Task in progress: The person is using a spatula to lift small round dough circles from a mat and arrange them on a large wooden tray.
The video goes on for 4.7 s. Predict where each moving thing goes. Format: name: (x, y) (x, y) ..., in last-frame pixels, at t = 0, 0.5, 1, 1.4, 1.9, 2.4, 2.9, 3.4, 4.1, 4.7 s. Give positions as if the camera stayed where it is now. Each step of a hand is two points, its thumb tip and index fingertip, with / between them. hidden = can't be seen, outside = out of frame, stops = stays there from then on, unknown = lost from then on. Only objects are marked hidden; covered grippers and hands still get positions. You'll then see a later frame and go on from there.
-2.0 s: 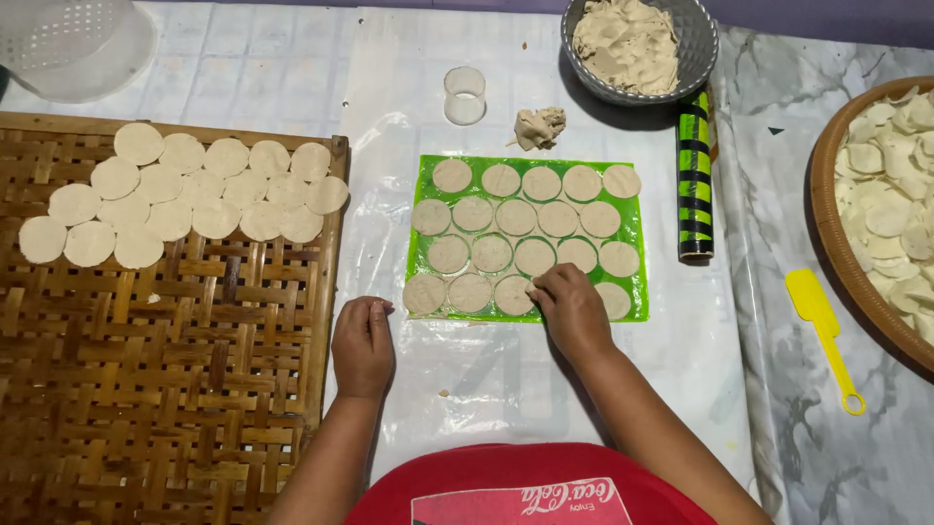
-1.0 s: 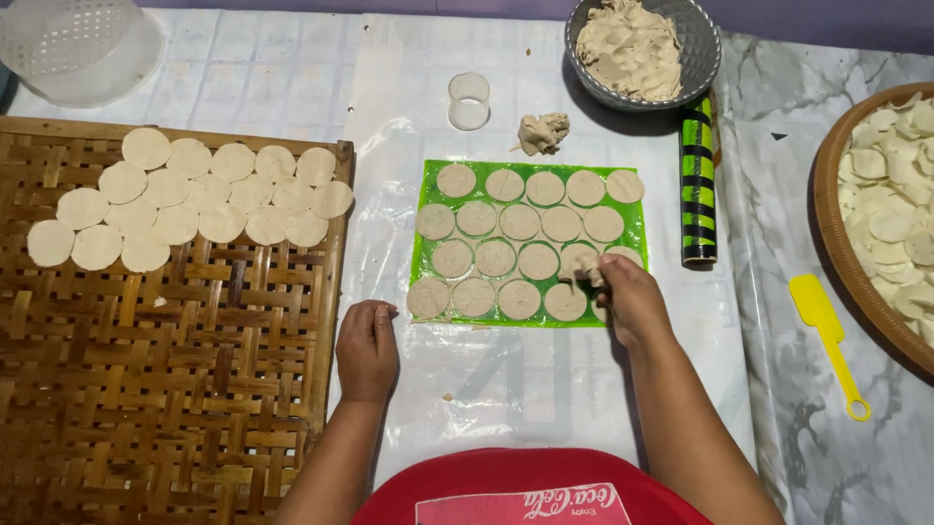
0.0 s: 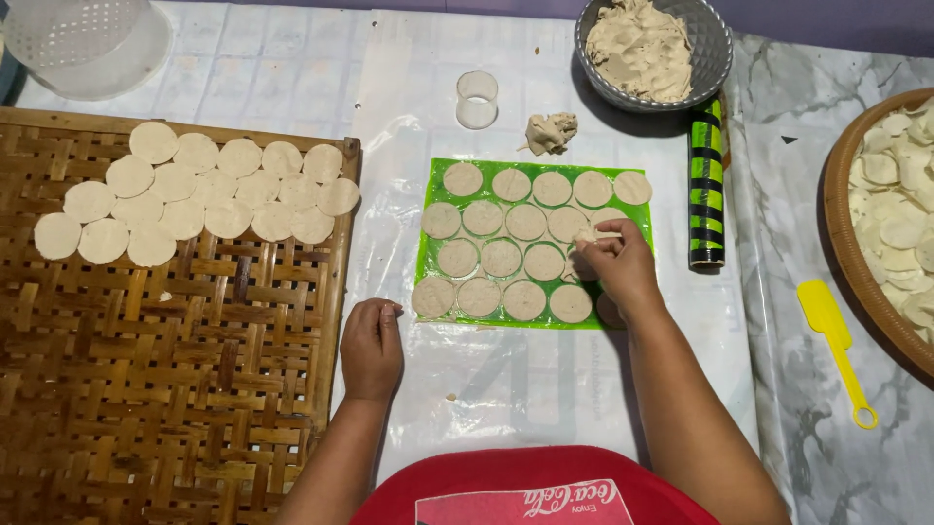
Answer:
yellow plastic spatula: (833, 340) (833, 340) (833, 340) (833, 340) (833, 340) (833, 340) (833, 340) (837, 328) (690, 366) (679, 355)
bunch of dough trimmings: (584, 245) (571, 270) (565, 253) (566, 221) (585, 185) (583, 131) stops
left hand: (387, 307)/(395, 311) (387, 306)/(395, 310) (387, 306)/(395, 309) (386, 306)/(394, 309) (385, 303)/(393, 306) (381, 300)/(389, 304) (383, 299)/(391, 302) (390, 302)/(398, 305) (437, 320)/(444, 315) (544, 396)/(547, 400)
right hand: (580, 243)/(594, 230) (565, 279)/(574, 262) (560, 257)/(568, 252) (566, 208)/(564, 209) (583, 167)/(582, 163) (592, 123)/(590, 120) (644, 206)/(640, 219) (829, 344)/(843, 327) (677, 382)/(682, 346) (665, 369)/(668, 339)

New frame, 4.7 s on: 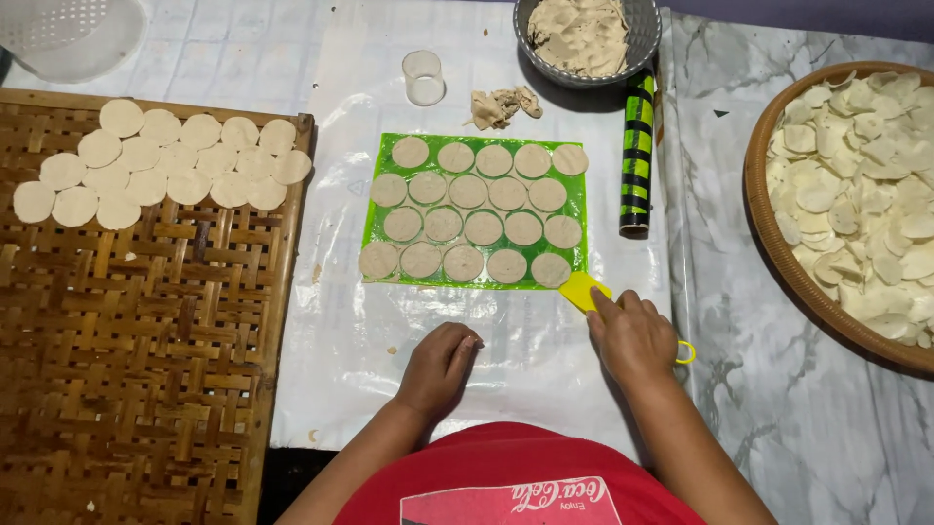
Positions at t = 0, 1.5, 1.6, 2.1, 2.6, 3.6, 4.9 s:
yellow plastic spatula: (604, 306) (447, 328) (437, 327) (457, 317) (456, 318) (546, 278) (543, 251)
round dough circle: (550, 270) (413, 311) (377, 299) (157, 235) (144, 216) (133, 214) (133, 214)
round dough circle: (563, 230) (563, 230) (563, 230) (563, 230) (563, 230) (563, 230) (529, 224)
left hand: (469, 340)/(474, 345) (397, 295)/(391, 285) (359, 288)/(349, 275) (141, 235)/(113, 206) (122, 218)/(76, 190) (241, 239)/(206, 205) (351, 276)/(347, 252)
right hand: (591, 318)/(594, 291) (447, 341)/(439, 310) (441, 339)/(434, 310) (460, 333)/(460, 303) (462, 335)/(464, 305) (540, 289)/(558, 270) (534, 261)/(548, 235)

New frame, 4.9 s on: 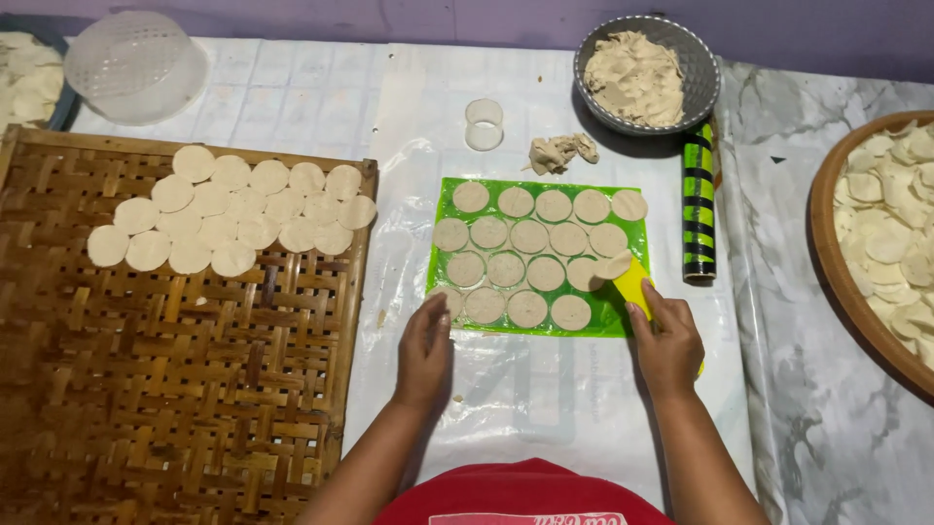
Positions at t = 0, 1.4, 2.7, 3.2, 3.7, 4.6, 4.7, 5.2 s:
yellow plastic spatula: (642, 299) (496, 336) (411, 336) (415, 365) (435, 388) (567, 277) (601, 276) (622, 262)
woven bamboo tray: (168, 343) (168, 343) (109, 416) (133, 385) (155, 393) (154, 317) (163, 320) (163, 320)
round dough circle: (613, 267) (217, 284) stops
left hand: (447, 321)/(440, 296) (178, 285)/(180, 281) outside outside (1, 265)/outside (381, 315)/(350, 276) (377, 311)/(348, 275) (378, 310)/(355, 278)
right hand: (630, 308)/(645, 282) (496, 351)/(494, 320) (414, 365)/(402, 346) (405, 379)/(405, 375) (436, 369)/(436, 398) (554, 290)/(571, 261) (593, 292)/(608, 265) (607, 277)/(611, 260)

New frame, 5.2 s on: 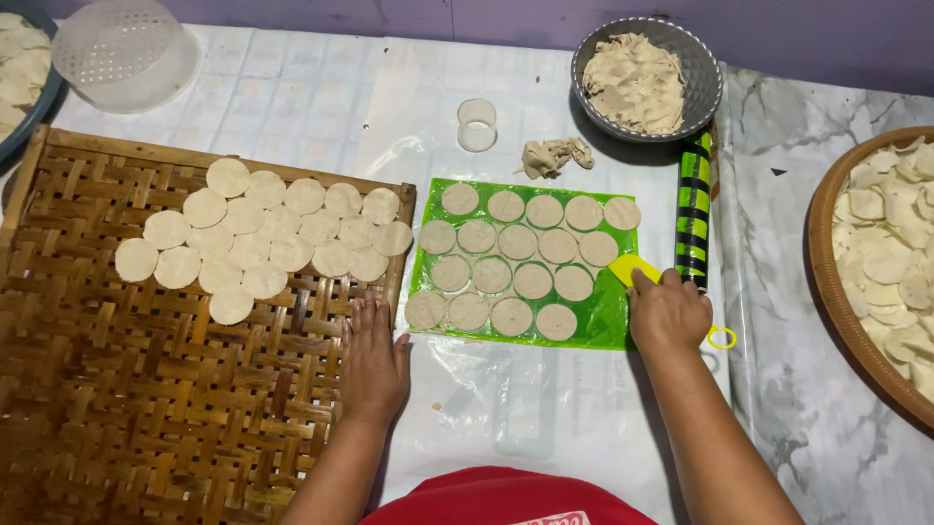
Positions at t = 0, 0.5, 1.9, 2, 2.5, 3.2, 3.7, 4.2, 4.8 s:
yellow plastic spatula: (648, 280) (645, 274) (461, 354) (465, 355) (480, 364) (627, 300) (646, 257) (640, 241) (476, 333)
round dough circle: (598, 248) (598, 248) (294, 341) (253, 337) (188, 312) stops
round dough circle: (622, 213) (622, 213) (622, 213) (622, 213) (622, 213) (622, 213) (622, 213) (625, 209) (440, 317)
left hand: (405, 334)/(380, 300) (406, 333)/(382, 302) (293, 341)/(290, 334) (247, 339)/(246, 332) (178, 308)/(171, 306) (171, 302)/(142, 302) (366, 330)/(338, 304) (383, 334)/(362, 305) (382, 310)/(438, 320)
right hand: (633, 295)/(637, 277) (628, 288)/(632, 273) (465, 374)/(453, 350) (471, 375)/(459, 351) (484, 381)/(477, 356) (617, 311)/(624, 295) (633, 262)/(643, 263) (624, 248)/(634, 230) (473, 355)/(457, 324)

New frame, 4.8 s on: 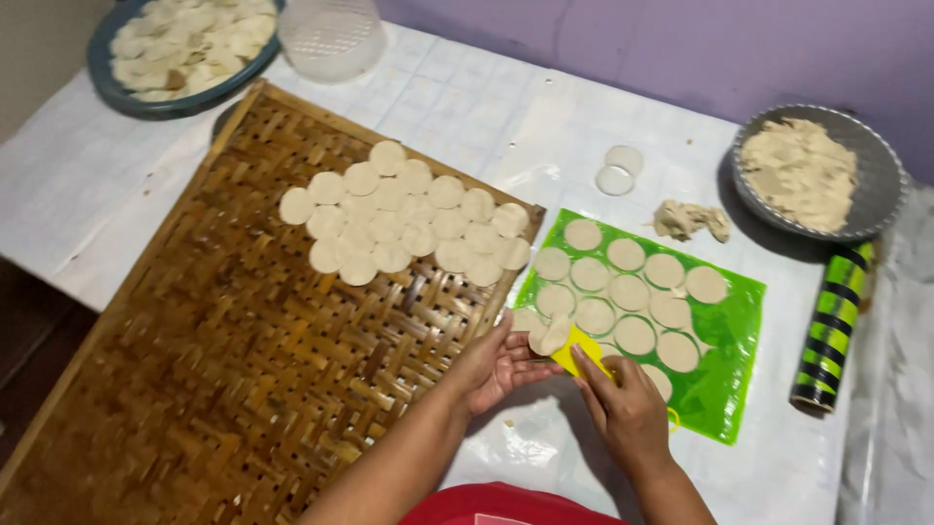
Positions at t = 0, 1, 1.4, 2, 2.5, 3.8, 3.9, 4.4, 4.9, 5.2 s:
yellow plastic spatula: (590, 363) (560, 380) (559, 382) (615, 370) (739, 340) (537, 347) (527, 343) (534, 350) (565, 368) (560, 365)
round dough circle: (549, 335) (314, 256) (303, 241) (296, 235) stops
round dough circle: (706, 284) (706, 284) (706, 284) (706, 284) (706, 284) (507, 335) (500, 339) (319, 260) (271, 226) (267, 223)
left hand: (500, 311)/(546, 337) (298, 257)/(292, 250) (287, 236)/(283, 235) (345, 249)/(316, 229) (489, 343)/(472, 307) (474, 301)/(500, 310) (483, 319)/(490, 316) (315, 269)/(308, 246) (263, 229)/(249, 203) (251, 222)/(232, 200)
right hand: (579, 382)/(575, 348) (558, 398)/(555, 370) (560, 400)/(556, 373) (612, 390)/(614, 364) (722, 344)/(733, 332) (536, 369)/(522, 338) (523, 367)/(508, 338) (530, 367)/(526, 342) (565, 386)/(562, 357) (560, 384)/(558, 357)

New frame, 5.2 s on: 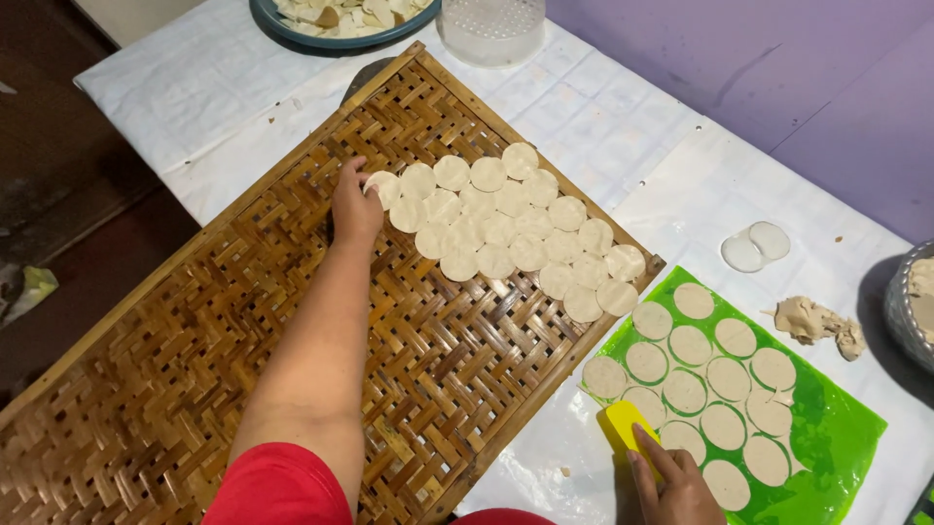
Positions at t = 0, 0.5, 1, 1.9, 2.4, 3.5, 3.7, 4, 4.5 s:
yellow plastic spatula: (641, 439) (671, 456) outside (843, 430) (829, 384) outside outside outside (825, 504)
round dough circle: (766, 459) (766, 459) (766, 459) (766, 459) (766, 459) (766, 459) (766, 459) (766, 459) (775, 438)
small dough scrap: hidden hidden (805, 403) (808, 399) (807, 363) hidden hidden hidden hidden
left hand: (373, 187)/(362, 160) (467, 251)/(447, 204) (600, 425)/(607, 380) (594, 417)/(604, 375) (596, 417)/(608, 377) (593, 415)/(606, 383) (595, 416)/(606, 385) (591, 416)/(605, 387) (609, 430)/(619, 392)
right hand: (635, 459)/(640, 428) (662, 473)/(669, 446) outside (815, 435)/(832, 418) (821, 398)/(831, 378) outside outside outside/(820, 523) (795, 511)/(829, 491)

